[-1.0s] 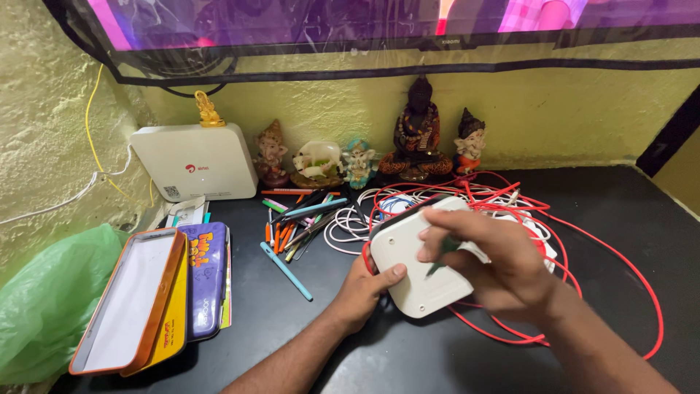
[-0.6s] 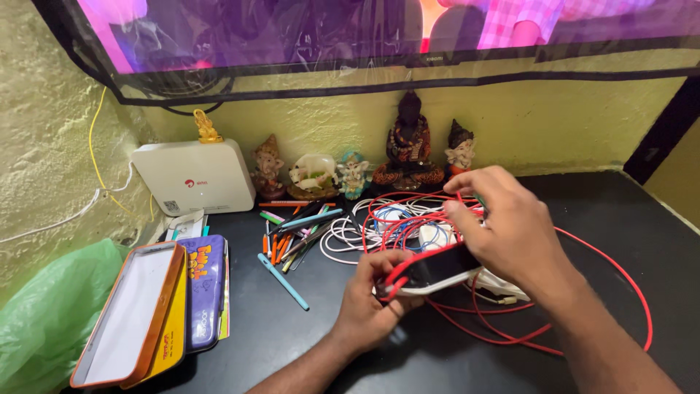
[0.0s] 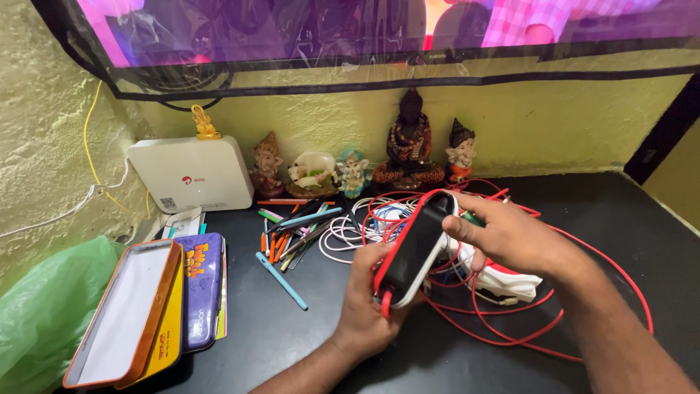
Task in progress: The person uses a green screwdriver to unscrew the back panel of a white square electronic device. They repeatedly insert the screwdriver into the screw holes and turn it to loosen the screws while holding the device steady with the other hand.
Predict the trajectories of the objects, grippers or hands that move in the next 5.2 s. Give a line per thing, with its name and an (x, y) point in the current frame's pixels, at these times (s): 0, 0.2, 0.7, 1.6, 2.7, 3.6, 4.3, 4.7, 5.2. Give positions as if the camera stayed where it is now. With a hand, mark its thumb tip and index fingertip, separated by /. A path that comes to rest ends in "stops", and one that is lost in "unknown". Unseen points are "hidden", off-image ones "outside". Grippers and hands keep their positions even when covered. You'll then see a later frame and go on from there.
white, red and black square extension box: (416, 250) (422, 270) (422, 303) (408, 302) (407, 299) (405, 305) (409, 301) (412, 254) (416, 272)
green screwdriver: (472, 220) (467, 233) (445, 282) hidden hidden hidden hidden hidden (483, 195)
left hand: (419, 298)/(389, 251) (434, 351)/(405, 261) (422, 348)/(403, 245) (410, 370)/(397, 218) (401, 361)/(400, 232) (402, 354)/(400, 240) (417, 346)/(408, 237) (395, 266)/(387, 234) (384, 275)/(387, 248)
right hand: (434, 227)/(433, 205) (434, 249)/(437, 206) (438, 353)/(400, 273) (434, 363)/(404, 230) (433, 361)/(388, 225) (438, 350)/(388, 234) (440, 347)/(398, 223) (422, 262)/(436, 213) (444, 209)/(456, 167)

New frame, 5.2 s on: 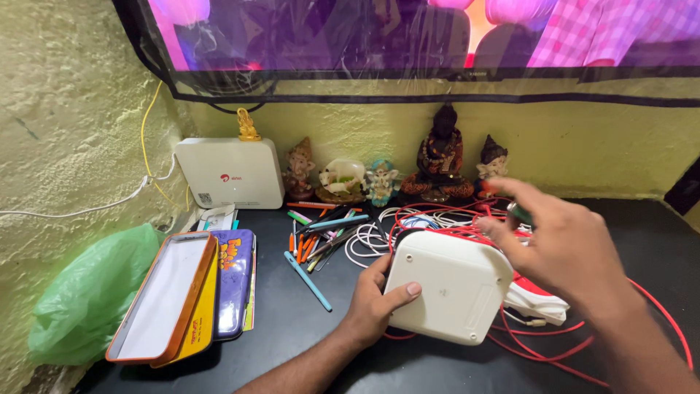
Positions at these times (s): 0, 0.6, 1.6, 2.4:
white, red and black square extension box: (446, 287) (448, 294) (451, 304) (455, 295)
green screwdriver: (521, 216) (494, 258) (462, 259) (440, 311)
left hand: (414, 287)/(417, 261) (422, 298)/(424, 272) (421, 292)/(430, 276) (417, 284)/(431, 280)
right hand: (480, 227)/(493, 187) (490, 274)/(490, 240) (465, 275)/(453, 226) (450, 330)/(426, 310)

